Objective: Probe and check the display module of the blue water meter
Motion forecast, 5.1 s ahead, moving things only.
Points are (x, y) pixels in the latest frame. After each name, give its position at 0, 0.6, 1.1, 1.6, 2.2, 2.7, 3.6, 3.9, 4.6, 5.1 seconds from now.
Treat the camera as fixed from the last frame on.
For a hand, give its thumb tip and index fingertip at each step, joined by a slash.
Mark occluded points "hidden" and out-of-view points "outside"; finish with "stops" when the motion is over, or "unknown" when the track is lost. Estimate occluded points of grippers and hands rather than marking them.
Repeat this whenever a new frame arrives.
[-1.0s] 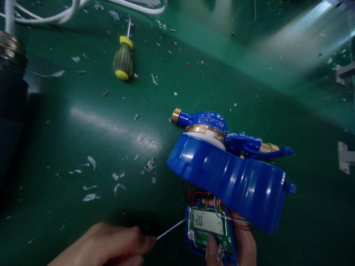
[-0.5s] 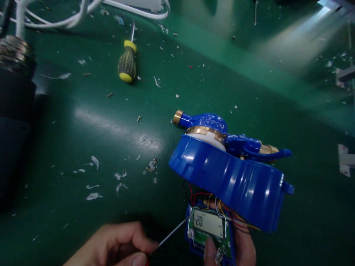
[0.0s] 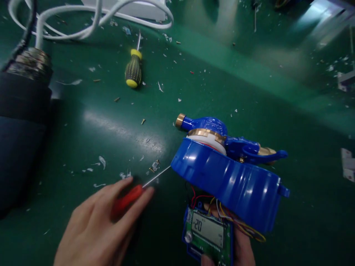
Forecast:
LCD display module in blue frame: (208, 236) (204, 244) (204, 248) (203, 243) (203, 255) (200, 249) (197, 246) (195, 244) (194, 244) (190, 246)
right hand: (207, 246)/(223, 215) (190, 265)/(212, 221) (193, 260)/(212, 226) (194, 255)/(215, 220) (226, 242)/(201, 211) outside/(209, 208) outside/(207, 226) outside/(204, 230) (174, 261)/(205, 230) outside/(202, 231)

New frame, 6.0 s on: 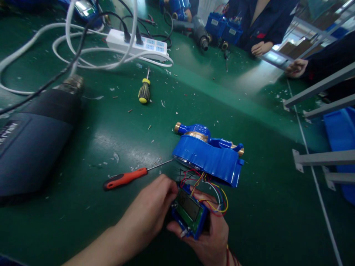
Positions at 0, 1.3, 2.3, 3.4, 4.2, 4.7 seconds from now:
LCD display module in blue frame: (189, 211) (191, 210) (191, 209) (194, 207) (192, 204) (192, 204)
left hand: (173, 193)/(175, 198) (173, 196)/(175, 201) (171, 200)/(174, 204) (177, 188)/(177, 189) (175, 195)/(173, 194) (175, 195)/(173, 195)
right hand: (174, 228)/(197, 198) (174, 232)/(198, 194) (174, 232)/(197, 191) (185, 240)/(204, 193) (182, 240)/(200, 189) (179, 235)/(199, 189)

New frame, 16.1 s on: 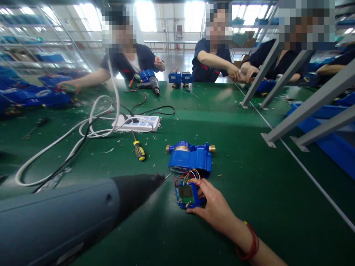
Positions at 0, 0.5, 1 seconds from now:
LCD display module in blue frame: (186, 194) (190, 199) (192, 203)
right hand: (190, 213)/(190, 183) (192, 217)/(195, 184) (192, 217)/(195, 190)

